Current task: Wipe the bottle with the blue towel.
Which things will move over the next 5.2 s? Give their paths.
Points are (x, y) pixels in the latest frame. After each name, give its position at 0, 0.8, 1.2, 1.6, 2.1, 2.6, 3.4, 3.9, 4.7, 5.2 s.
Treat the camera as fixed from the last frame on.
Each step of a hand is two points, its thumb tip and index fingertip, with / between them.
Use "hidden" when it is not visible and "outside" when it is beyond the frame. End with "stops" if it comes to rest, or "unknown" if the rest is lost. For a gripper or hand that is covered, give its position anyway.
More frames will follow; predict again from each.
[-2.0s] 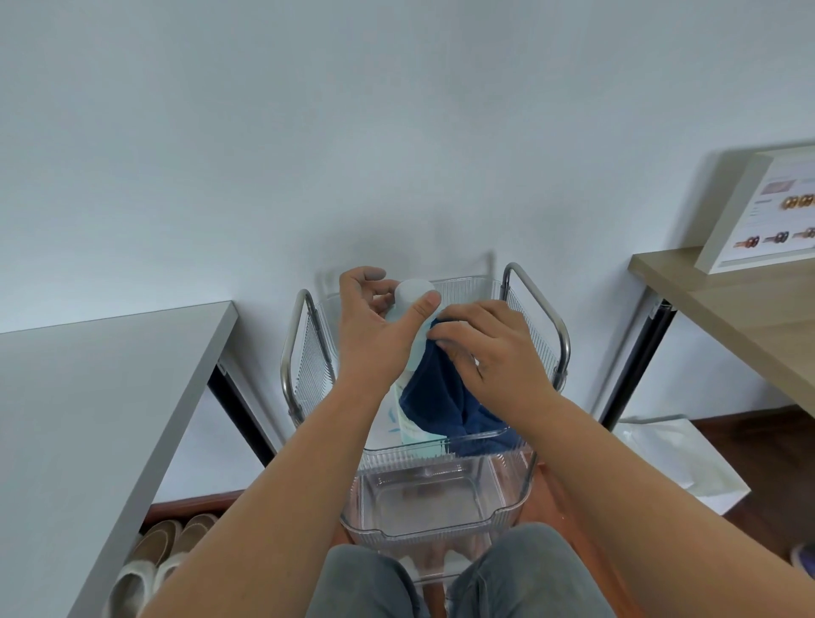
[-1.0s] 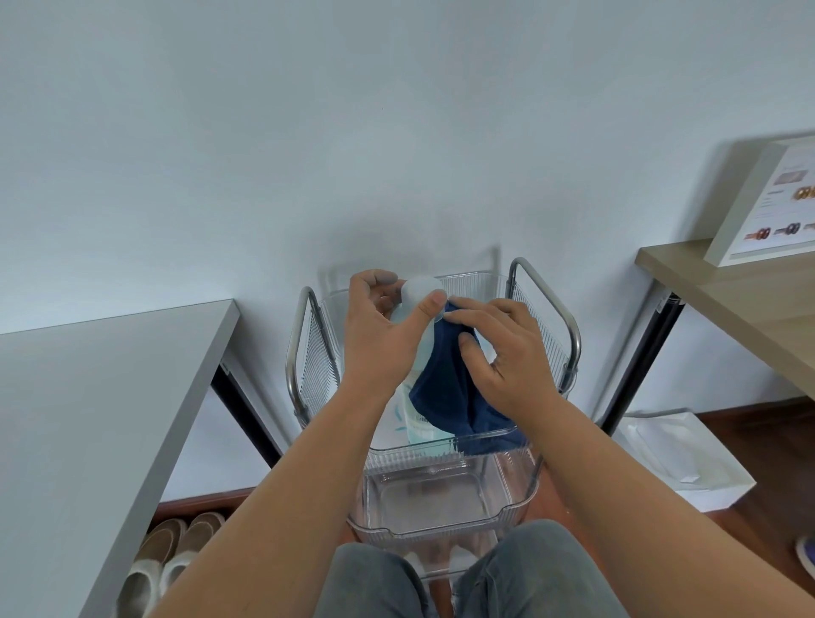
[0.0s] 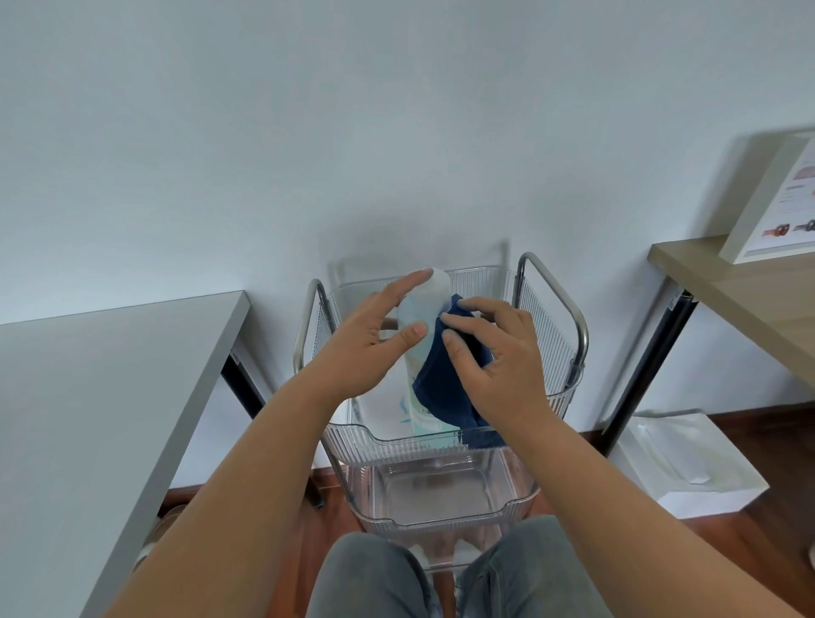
translucent bottle of green liquid: (422, 353) (417, 343) (421, 345) (427, 344) (431, 343) (437, 339) (427, 349) (429, 352) (436, 342) (431, 344)
blue towel: (448, 380) (436, 374) (455, 378) (464, 377) (469, 378) stops
left hand: (426, 318)/(431, 269) (433, 291)/(432, 269) (427, 292)/(425, 271) (442, 315)/(428, 268) (459, 325)/(425, 269) (459, 343)/(433, 266) (439, 346)/(432, 267) (465, 341)/(435, 267) (462, 339)/(437, 268) (455, 328)/(432, 271)
right hand: (452, 331)/(445, 316) (452, 345)/(436, 317) (473, 324)/(450, 307) (455, 306)/(444, 287) (461, 301)/(441, 280) (457, 292)/(440, 278) (447, 290)/(433, 274) (440, 308)/(439, 283) (454, 303)/(441, 276) (460, 308)/(450, 287)

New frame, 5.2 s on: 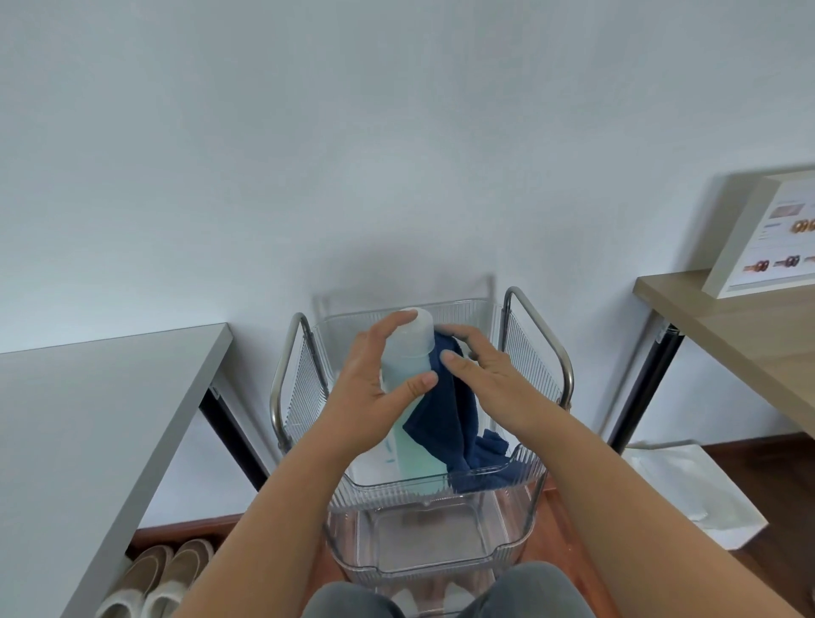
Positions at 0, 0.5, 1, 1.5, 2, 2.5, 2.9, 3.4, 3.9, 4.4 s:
left hand: (435, 372)/(412, 312) (419, 378)/(413, 319) (430, 374)/(412, 312) (422, 371)/(413, 307) (424, 367)/(407, 311) (420, 361)/(413, 307) (420, 364)/(414, 308) (414, 365)/(408, 308) (430, 362)/(408, 308) (418, 361)/(414, 313)
right hand: (441, 350)/(431, 327) (434, 337)/(415, 318) (436, 340)/(417, 328) (436, 333)/(413, 318) (433, 339)/(421, 319) (437, 334)/(420, 316) (440, 344)/(435, 316) (440, 344)/(424, 313) (440, 345)/(433, 319) (446, 332)/(426, 312)

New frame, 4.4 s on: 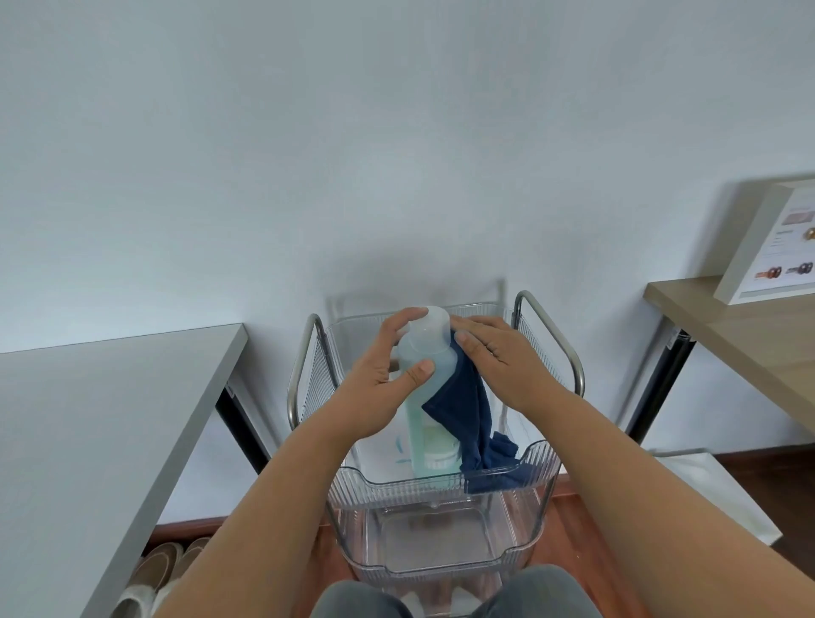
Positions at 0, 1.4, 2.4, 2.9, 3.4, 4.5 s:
left hand: (432, 362)/(429, 314) (445, 361)/(429, 310) (453, 331)/(436, 315) (468, 329)/(431, 313) (452, 327)/(429, 313) (438, 339)/(439, 316)
right hand: (460, 333)/(440, 314) (472, 343)/(457, 316) (460, 331)/(432, 318) (463, 332)/(436, 320) (462, 333)/(435, 320) (458, 334)/(430, 325)

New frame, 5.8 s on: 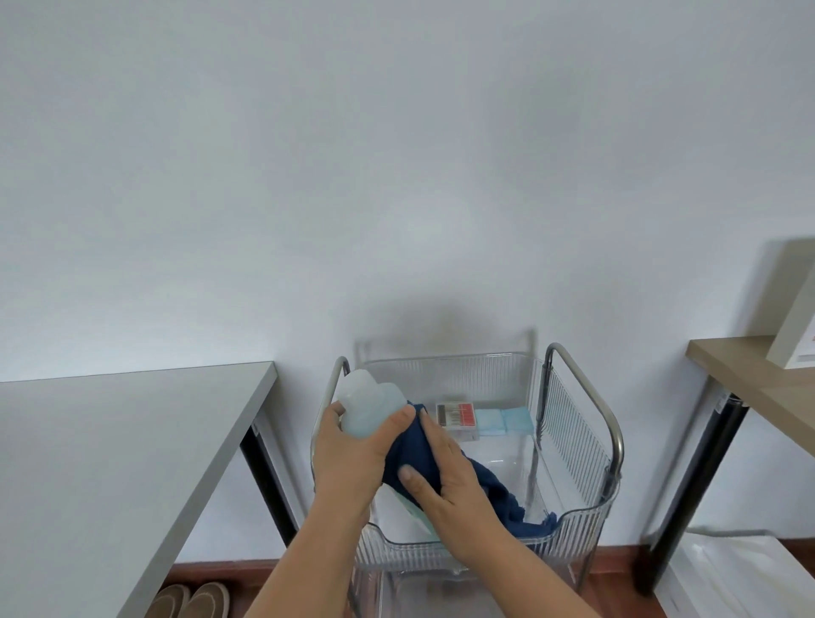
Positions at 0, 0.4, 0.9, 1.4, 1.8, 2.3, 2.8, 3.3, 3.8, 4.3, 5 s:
translucent bottle of green liquid: (388, 440) (384, 408) (404, 413) (399, 400) (398, 394) (405, 363) (376, 365) (354, 368) (346, 366) (347, 360) (358, 367)
blue towel: (458, 474) (443, 453) (488, 467) (458, 503) (482, 481) (463, 496) (460, 489) (468, 451) (439, 472) (435, 476) (429, 501)
left hand: (411, 407)/(360, 391) (355, 369)/(336, 361) (355, 350)/(357, 336) (333, 345)/(321, 320) (446, 412)/(400, 377) (433, 414)/(403, 369) (442, 406)/(391, 371) (404, 382)/(378, 367) (381, 389)/(380, 369) (382, 390)/(377, 368) (387, 367)/(385, 358)
right hand: (398, 466)/(416, 407) (432, 472)/(446, 407) (446, 375)/(421, 408) (491, 421)/(455, 425) (500, 412)/(471, 412) (479, 413)/(451, 422) (473, 419)/(446, 433) (420, 456)/(437, 404) (384, 423)/(405, 339) (393, 427)/(388, 370) (387, 453)/(393, 379)

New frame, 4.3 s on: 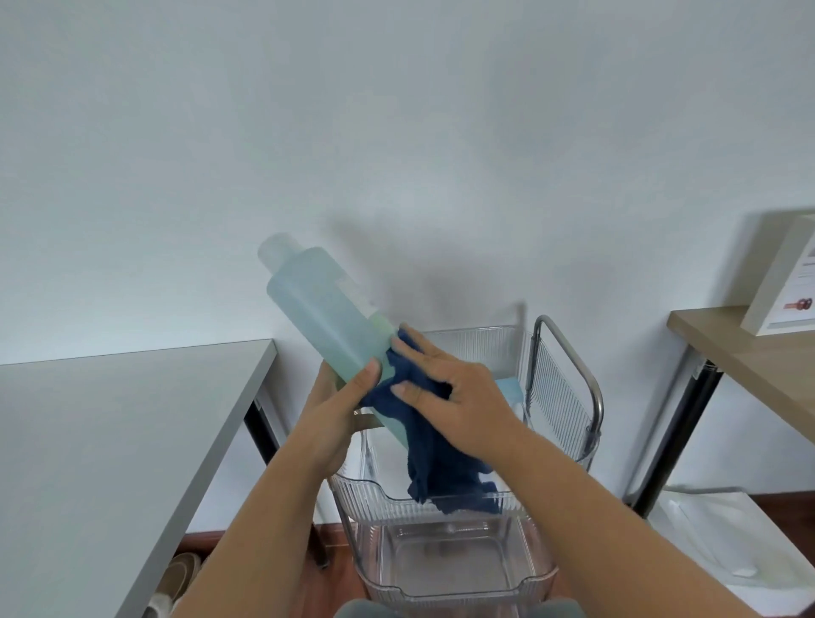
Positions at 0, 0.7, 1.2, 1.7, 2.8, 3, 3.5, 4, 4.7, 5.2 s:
translucent bottle of green liquid: (346, 331) (356, 339) (360, 350) (358, 357) (365, 353) (362, 360) (355, 350) (376, 364) (381, 371) (384, 340)
blue towel: (430, 433) (425, 456) (447, 448) (442, 458) (456, 457) (447, 455) (464, 458) (474, 468) (460, 464) (460, 491)
left hand: (380, 358)/(375, 340) (384, 336)/(382, 329) (359, 339)/(375, 335) (385, 353)/(379, 334) (353, 345)/(364, 342) (348, 343)/(361, 353) (345, 345)/(350, 331) (365, 343)/(363, 344) (391, 350)/(364, 345) (404, 340)/(362, 334)
right hand: (391, 391)/(385, 339) (385, 415)/(390, 347) (401, 446)/(413, 347) (402, 424)/(425, 338) (427, 446)/(441, 348) (426, 444)/(432, 351) (429, 441)/(437, 347) (458, 410)/(439, 386) (423, 406)/(414, 377) (451, 460)/(415, 440)

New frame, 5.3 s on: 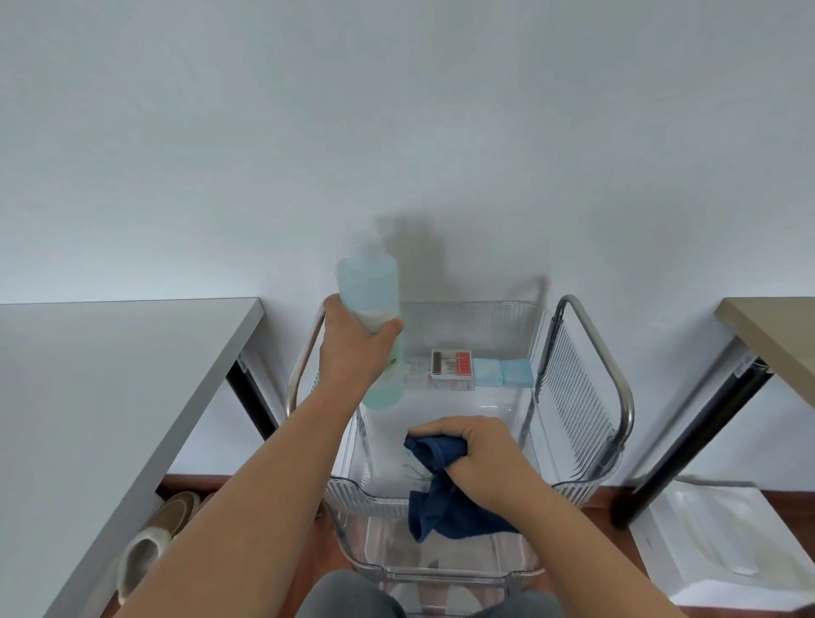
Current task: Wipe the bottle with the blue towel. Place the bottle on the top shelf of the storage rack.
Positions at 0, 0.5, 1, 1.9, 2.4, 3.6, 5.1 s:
translucent bottle of green liquid: (373, 321) (368, 334) (372, 351) (365, 367) stops
blue towel: (452, 494) (458, 489) (461, 482) (496, 340) (464, 347) (460, 467) (491, 461)
left hand: (400, 320)/(353, 304) (395, 335)/(339, 304) (400, 355)/(348, 324) (481, 291)/(456, 310) (409, 322)/(392, 321) (360, 433)/(360, 434) (311, 375)/(311, 316)
right hand: (444, 458)/(407, 434) (458, 448)/(424, 423) (456, 426)/(445, 402) (603, 176)/(610, 189) (557, 257)/(541, 212) (568, 393)/(548, 396) (498, 454)/(502, 452)

